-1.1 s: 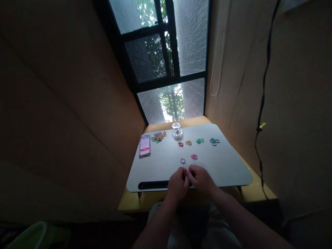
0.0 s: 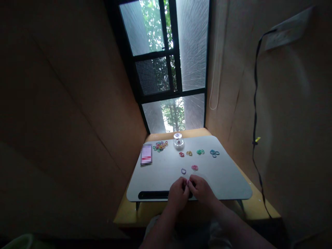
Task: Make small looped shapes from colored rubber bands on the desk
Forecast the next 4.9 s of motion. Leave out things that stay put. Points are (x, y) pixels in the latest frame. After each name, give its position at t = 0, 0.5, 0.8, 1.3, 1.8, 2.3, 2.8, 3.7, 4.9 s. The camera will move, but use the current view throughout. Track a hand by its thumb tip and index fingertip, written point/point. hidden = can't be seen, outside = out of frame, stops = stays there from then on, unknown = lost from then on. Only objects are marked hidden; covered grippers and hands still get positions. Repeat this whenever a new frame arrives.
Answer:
left hand: (188, 184)/(188, 188) (188, 184)/(188, 187) (188, 184)/(188, 188) (189, 186)/(189, 189) (190, 182)/(189, 184) (188, 181)/(189, 183) (186, 180)/(189, 179) (186, 178)/(186, 181) (186, 178)/(186, 181)

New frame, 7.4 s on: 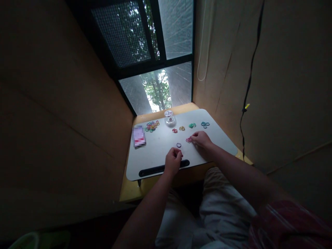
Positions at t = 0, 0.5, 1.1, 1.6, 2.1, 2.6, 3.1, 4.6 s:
left hand: (180, 152)/(180, 153) (181, 153)/(181, 153) (162, 136)/(158, 132) (157, 132)/(154, 132) (174, 150)/(176, 148) (190, 154)/(187, 153) (185, 154)/(184, 154) (185, 158)/(187, 158)
right hand: (190, 138)/(192, 140) (199, 139)/(198, 138) (195, 139)/(194, 138) (195, 140)/(196, 141) (197, 139)/(198, 141) (189, 152)/(190, 154) (189, 154)/(191, 153) (191, 156)/(192, 156)

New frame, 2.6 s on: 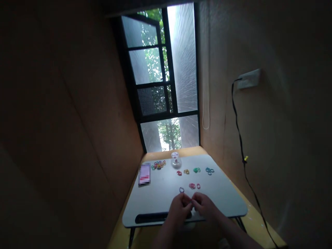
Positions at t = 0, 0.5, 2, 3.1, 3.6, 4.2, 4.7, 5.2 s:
left hand: (192, 205)/(190, 203) (187, 205)/(186, 203) (187, 210)/(190, 210) stops
right hand: (191, 202)/(193, 205) (192, 205)/(194, 205) (194, 208)/(195, 208) stops

